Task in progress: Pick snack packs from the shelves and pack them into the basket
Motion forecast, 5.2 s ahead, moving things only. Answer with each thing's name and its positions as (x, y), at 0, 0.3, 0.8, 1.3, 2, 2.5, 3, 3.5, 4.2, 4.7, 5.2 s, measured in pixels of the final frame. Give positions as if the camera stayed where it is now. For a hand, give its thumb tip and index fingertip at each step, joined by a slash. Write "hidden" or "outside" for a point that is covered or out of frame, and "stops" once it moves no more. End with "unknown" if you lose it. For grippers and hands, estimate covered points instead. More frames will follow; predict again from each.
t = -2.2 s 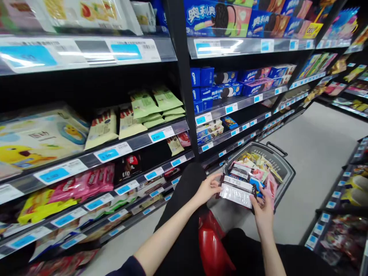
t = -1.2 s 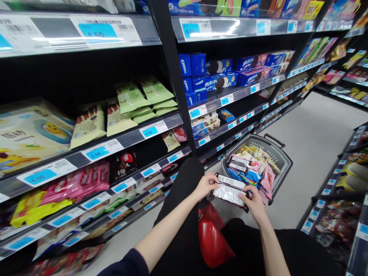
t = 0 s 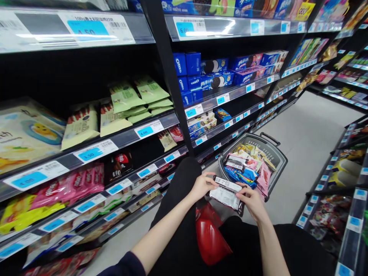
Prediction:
dark brown Nabati wafer pack: (227, 194) (226, 186) (227, 183) (222, 184) (225, 183) (226, 183) (231, 182) (227, 179) (226, 179) (232, 183) (234, 189)
left hand: (215, 188)/(218, 185) (216, 183)/(219, 183) (219, 184)/(219, 185) (217, 183)/(216, 177) (221, 188)/(222, 185) (215, 184)/(223, 182) (218, 184)/(224, 178) (213, 175)/(211, 178) (215, 177)/(213, 177) (218, 184)/(216, 188) (216, 181)/(219, 178)
right hand: (236, 194)/(238, 197) (239, 185)/(241, 192) (239, 182)/(236, 180) (235, 189)/(230, 182) (238, 187)/(236, 181) (239, 183)/(238, 185) (245, 183)/(242, 185) (241, 188)/(238, 185) (240, 184)/(238, 184) (248, 186)/(246, 189) (253, 187)/(248, 184)

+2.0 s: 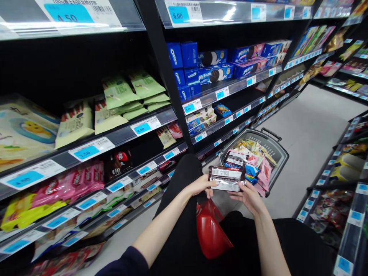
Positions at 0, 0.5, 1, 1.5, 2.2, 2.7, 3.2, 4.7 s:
dark brown Nabati wafer pack: (225, 179) (225, 179) (231, 178) (227, 176) (226, 176) (232, 179) (234, 186) (237, 157)
left hand: (221, 184)/(222, 182) (215, 181)/(223, 178) (218, 181)/(223, 175) (213, 171)/(211, 175) (214, 174)/(213, 174) (217, 181)/(216, 185) (216, 177)/(219, 175) (214, 197)/(214, 192)
right hand: (238, 183)/(236, 177) (239, 180)/(238, 181) (245, 180)/(242, 181) (241, 184)/(238, 182) (240, 181)/(238, 181) (248, 182)/(246, 185) (253, 184)/(249, 180) (241, 156)/(247, 158)

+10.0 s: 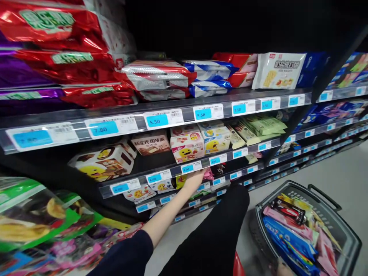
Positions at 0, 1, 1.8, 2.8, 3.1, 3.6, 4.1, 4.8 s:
pink Nabati wafer pack: (202, 176) (294, 240) (291, 241) (293, 243) (292, 244) (292, 240) (293, 247) (293, 246)
left hand: (200, 172)/(209, 164) (283, 231)/(284, 222) (281, 223)/(274, 223) (283, 222)/(282, 223) (286, 224)/(286, 230) (282, 219)/(280, 227) (284, 223)/(280, 232) (285, 225)/(282, 236)

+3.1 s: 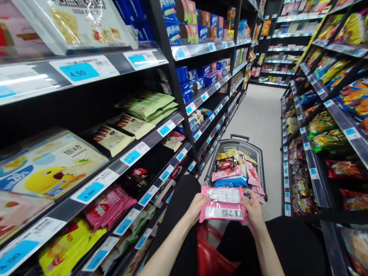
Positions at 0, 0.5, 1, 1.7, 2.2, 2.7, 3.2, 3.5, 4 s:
pink Nabati wafer pack: (224, 205) (223, 201) (225, 206) (224, 206) (225, 207) (226, 208) (227, 199) stops
left hand: (211, 195)/(218, 196) (209, 191)/(215, 196) (211, 194)/(216, 201) (211, 197)/(217, 205) (211, 196)/(218, 202) (215, 197)/(216, 206) (203, 186)/(218, 199) (213, 197)/(215, 188) (211, 192)/(213, 195)
right hand: (243, 196)/(245, 195) (243, 195)/(239, 193) (243, 202)/(239, 203) (241, 203)/(244, 208) (242, 199)/(246, 197) (242, 200)/(243, 202) (247, 203)/(247, 205) (245, 201)/(247, 201) (244, 197)/(242, 198)

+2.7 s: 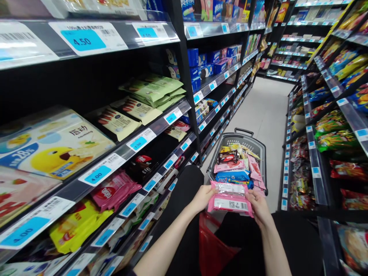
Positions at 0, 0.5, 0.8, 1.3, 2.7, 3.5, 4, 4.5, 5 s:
pink Nabati wafer pack: (230, 199) (231, 190) (229, 191) (229, 189) (223, 174) (224, 168) stops
pink Nabati wafer pack: (112, 190) (112, 190) (112, 190) (112, 190) (123, 194) (169, 189) (228, 186) (227, 184) (228, 189)
left hand: (219, 188)/(219, 196) (209, 177)/(222, 190) (218, 188)/(219, 179) (215, 183)/(217, 186) (122, 194)/(124, 182) (161, 191)/(157, 181) (222, 189)/(222, 175) (220, 185)/(219, 172) (222, 190)/(221, 178)
right hand: (245, 193)/(246, 195) (251, 195)/(251, 197) (249, 193)/(250, 194) (247, 190)/(245, 191) (234, 169)/(240, 170) (229, 187)/(229, 185) (245, 189)/(246, 176) (242, 188)/(243, 181) (245, 187)/(243, 188)

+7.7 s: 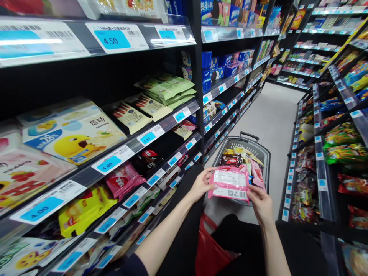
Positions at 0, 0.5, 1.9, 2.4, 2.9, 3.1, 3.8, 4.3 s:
pink Nabati wafer pack: (230, 186) (232, 185) (230, 188) (214, 197) (183, 210) (184, 211) (187, 210) (188, 208)
left hand: (217, 188)/(216, 170) (219, 185)/(219, 178) (215, 177)/(211, 182) (197, 191)/(191, 197) (166, 204)/(159, 215) (168, 203)/(162, 215) (172, 203)/(177, 206) (171, 202)/(177, 202)
right hand: (247, 192)/(247, 186) (251, 188)/(251, 190) (249, 192)/(249, 191) (234, 191)/(232, 198) (203, 198)/(204, 207) (202, 197)/(203, 208) (201, 203)/(199, 206) (203, 199)/(201, 205)

